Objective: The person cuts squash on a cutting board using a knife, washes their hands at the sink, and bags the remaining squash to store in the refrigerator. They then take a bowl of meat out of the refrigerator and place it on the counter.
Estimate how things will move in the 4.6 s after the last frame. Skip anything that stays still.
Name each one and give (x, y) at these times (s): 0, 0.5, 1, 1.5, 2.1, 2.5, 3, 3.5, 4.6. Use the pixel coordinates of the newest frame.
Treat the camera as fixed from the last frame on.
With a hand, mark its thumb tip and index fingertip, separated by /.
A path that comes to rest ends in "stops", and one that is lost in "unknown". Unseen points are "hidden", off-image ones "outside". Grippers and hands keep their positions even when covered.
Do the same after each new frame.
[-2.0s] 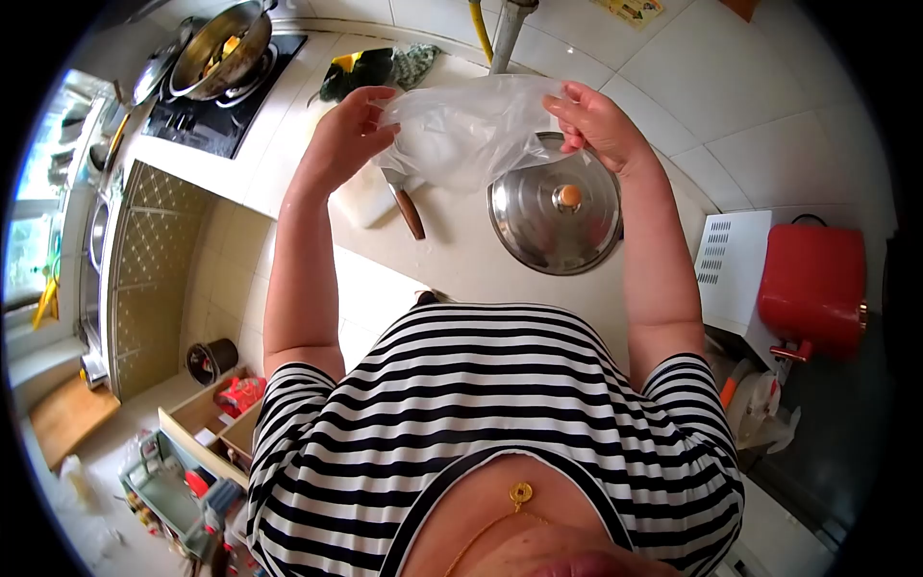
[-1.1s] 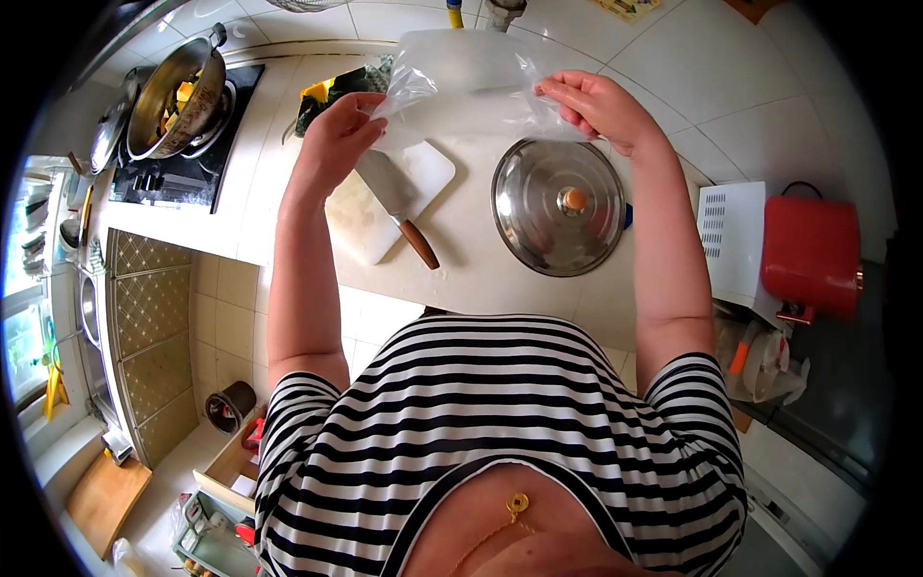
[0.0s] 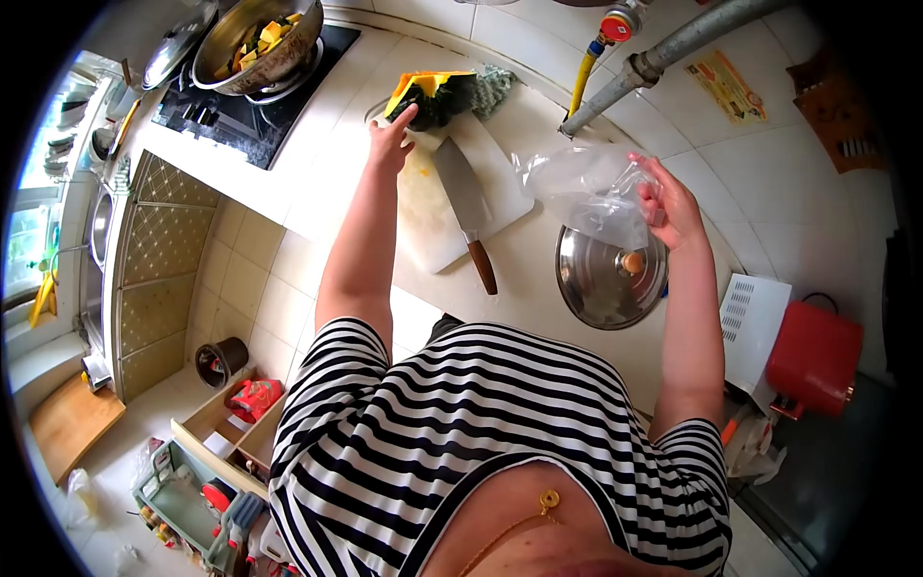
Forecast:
clear plastic bag: (591, 188) (587, 169) (576, 182) (583, 220) (608, 218) (611, 224) (605, 246) (597, 239) (618, 252)
cut green squash with orange flesh: (431, 97) (440, 93) (438, 96) (546, 155) (585, 209) (606, 222) (615, 231) (609, 238) (618, 246)
left hand: (415, 111)/(379, 122) (435, 84)/(373, 96) (423, 88)/(376, 89) (496, 134)/(503, 113) (586, 219)/(572, 161) (607, 238)/(611, 180) (615, 242)/(616, 189) (584, 201)/(581, 192) (628, 191)/(627, 197)
right hand: (653, 161)/(631, 160) (654, 177)/(632, 173) (635, 185)/(616, 179) (615, 195)/(597, 193) (615, 228)/(608, 217) (621, 231)/(622, 223) (620, 235)/(632, 227) (613, 239)/(639, 238) (644, 269)/(653, 264)

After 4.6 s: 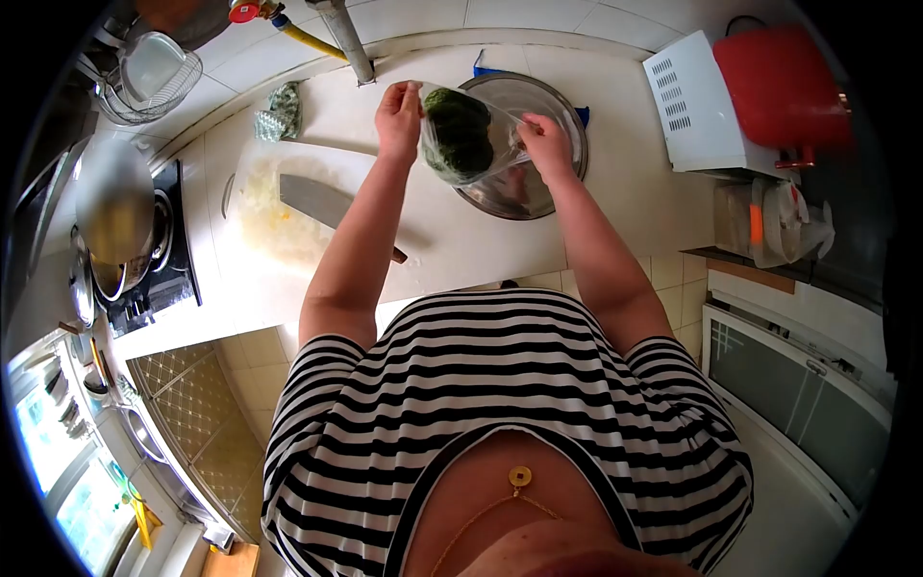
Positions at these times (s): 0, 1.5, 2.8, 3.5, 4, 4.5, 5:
clear plastic bag: (469, 137) (666, 260) (645, 226) (649, 227) stops
cut green squash with orange flesh: (459, 134) (667, 263) (641, 229) stops
left hand: (414, 85)/(423, 89) (661, 239)/(666, 189) (658, 209)/(653, 204) (665, 215)/(662, 213) (658, 201)/(650, 210) (652, 200)/(652, 203) (664, 197)/(661, 190)
right hand: (516, 129)/(526, 116) (691, 237)/(677, 223) (672, 196)/(669, 195) (672, 181)/(667, 177) (670, 205)/(663, 191) (661, 199)/(652, 199) (659, 197)/(654, 196)

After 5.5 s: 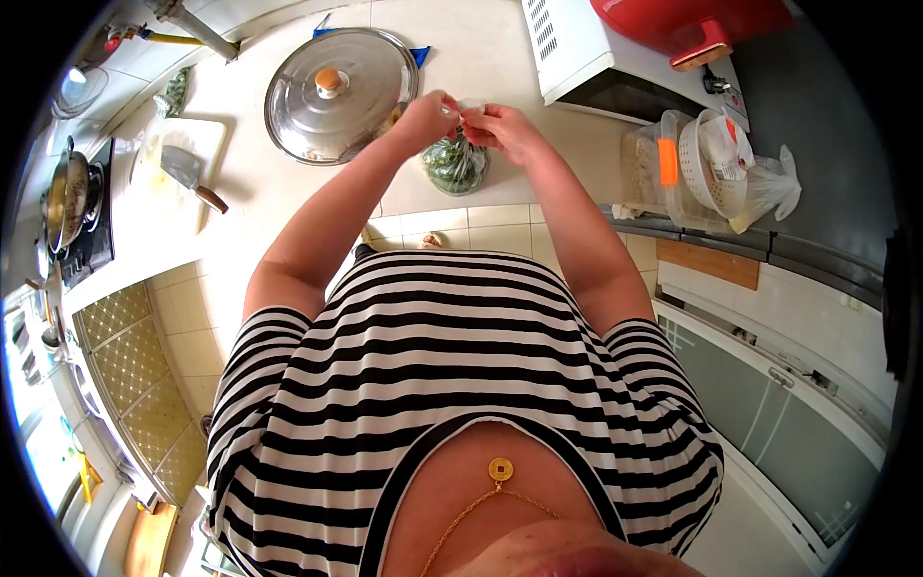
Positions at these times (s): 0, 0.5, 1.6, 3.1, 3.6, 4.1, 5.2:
clear plastic bag: (456, 154) (459, 156) (456, 154) (453, 139) (374, 135) (512, 204) (773, 263)
cut green squash with orange flesh: (456, 160) (456, 160) (456, 160) (450, 138) (377, 136) (525, 213) (786, 281)
refrigerator door: hidden hidden hidden hidden hidden (808, 275) (851, 262)
left hand: (459, 114)/(453, 113) (469, 126)/(462, 116) (467, 116)/(469, 108) (452, 134)/(410, 126) (320, 108)/(381, 99) (470, 149)/(535, 153) (782, 253)/(781, 241)
right hand: (465, 114)/(463, 119) (473, 123)/(472, 115) (477, 115)/(485, 112) (491, 112)/(467, 122) (438, 165)/(444, 120) (629, 295)/(645, 275) (821, 269)/(841, 295)

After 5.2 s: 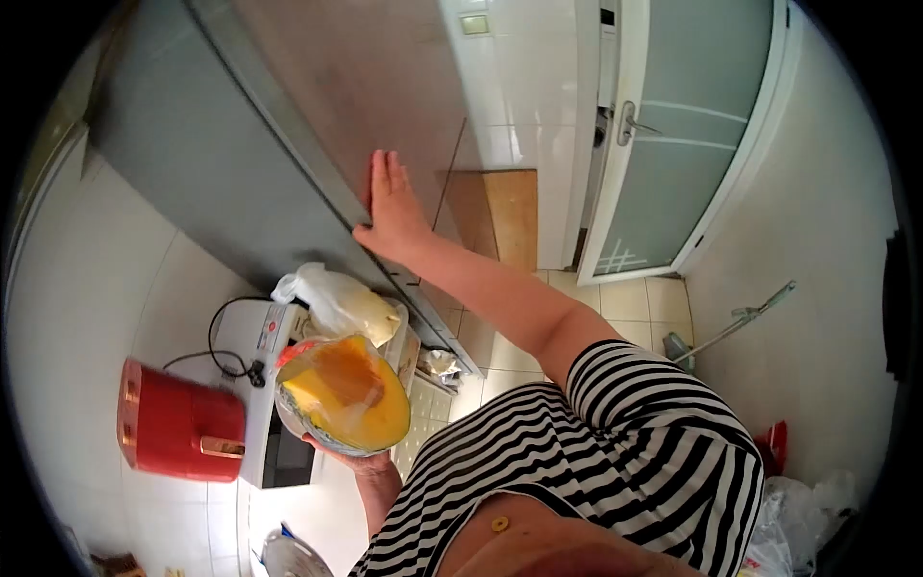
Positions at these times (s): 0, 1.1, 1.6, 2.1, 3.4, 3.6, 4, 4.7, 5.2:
clear plastic bag: (343, 395) hidden (434, 241) (472, 208) (458, 154) (420, 133) (377, 105) (340, 34) (336, 24)
cut green squash with orange flesh: (343, 395) hidden (438, 236) (477, 204) (468, 148) (428, 126) (384, 96) (347, 25) (345, 16)
refrigerator door: (353, 123) (513, 24) stops
white door with frosted glass: (685, 137) (690, 122) (701, 141) (779, 193) (757, 162) (757, 162) (757, 162) hidden hidden
right hand: (360, 225)/(386, 152) (629, 136)/(629, 121) (669, 165)/(670, 155) (716, 149)/(743, 145) (519, 183)/(485, 164) (481, 138)/(446, 131) (439, 96)/(401, 95) (372, 27)/(360, 30) (342, 32)/(366, 6)

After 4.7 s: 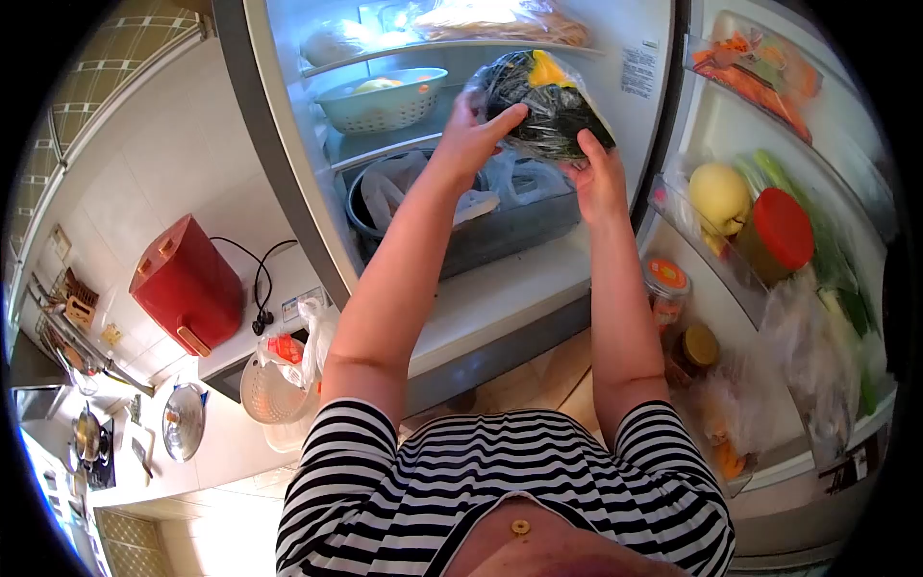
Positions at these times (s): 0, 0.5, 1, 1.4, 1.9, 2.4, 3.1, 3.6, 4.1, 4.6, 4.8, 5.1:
clear plastic bag: (539, 105) (558, 82) (557, 85) (545, 90) (541, 85) (550, 96) (529, 149) (340, 291) (259, 368) (246, 381) (246, 376) (247, 367)
cut green squash with orange flesh: (541, 105) (561, 82) (558, 87) (546, 93) (541, 85) (550, 96) (526, 151) (344, 291) (259, 368) (246, 381) (246, 376) (247, 367)
steel bowl with bagged meat: (404, 196) (404, 196) (404, 196) (404, 196) (404, 196) (404, 196) (404, 196) (404, 196) (419, 199) (425, 194) (439, 185) (469, 196)
left hand: (515, 105)/(495, 94) (524, 74)/(510, 63) (524, 95)/(526, 87) (544, 112)/(492, 81) (527, 92)/(456, 74) (530, 94)/(460, 78) (562, 211)/(453, 133) (285, 417)/(290, 310) (240, 470)/(227, 394) (233, 474)/(222, 402) (229, 467)/(223, 398) (218, 453)/(219, 382)
right hand: (585, 130)/(576, 118) (549, 103)/(614, 86) (548, 122)/(608, 78) (548, 130)/(574, 64) (541, 110)/(596, 66) (560, 115)/(614, 96) (636, 158)/(594, 118) (488, 175)/(498, 187) (471, 184)/(477, 190) (474, 165)/(477, 170) (491, 149)/(492, 155) (531, 153)/(532, 155)

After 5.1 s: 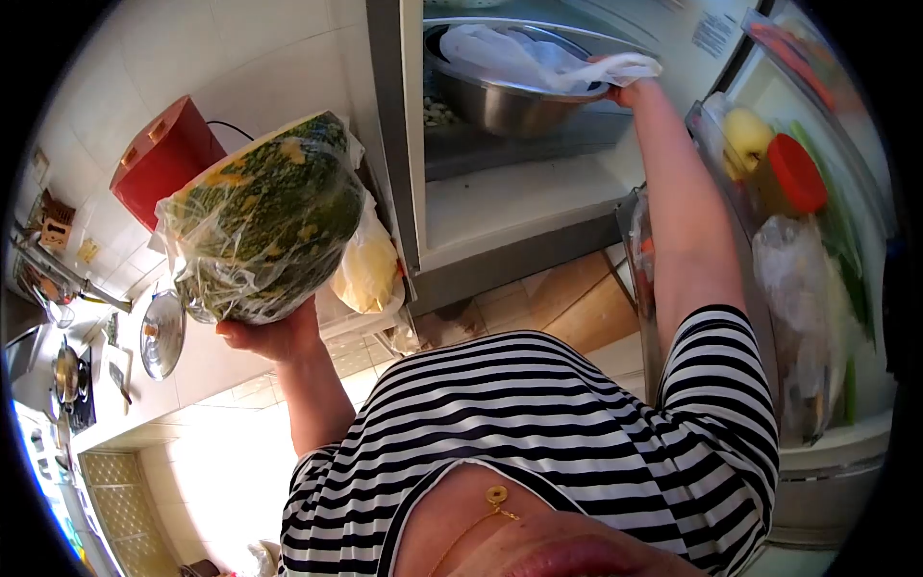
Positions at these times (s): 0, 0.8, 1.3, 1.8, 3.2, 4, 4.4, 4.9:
clear plastic bag: (263, 219) (347, 153) outside outside hidden hidden hidden hidden
cut green squash with orange flesh: (263, 219) (350, 154) outside outside hidden hidden hidden hidden
refrigerator door: (786, 216) (786, 216) (786, 216) (786, 216) (786, 216) (786, 216) (743, 281) (742, 250)
steel bowl with bagged meat: (519, 81) (595, 143) (610, 181) (617, 182) (594, 199) (540, 293) (506, 362) (406, 426)
left hand: (217, 331)/(221, 246) (250, 287)/(266, 165) (584, 27)/outside unknown
right hand: (583, 58)/(582, 61) (635, 129)/(629, 126) (627, 155)/(622, 147) (610, 167)/(604, 159) (605, 181)/(603, 168) (634, 347)/(620, 342) (733, 408)/(730, 390) (730, 426)/(726, 406)

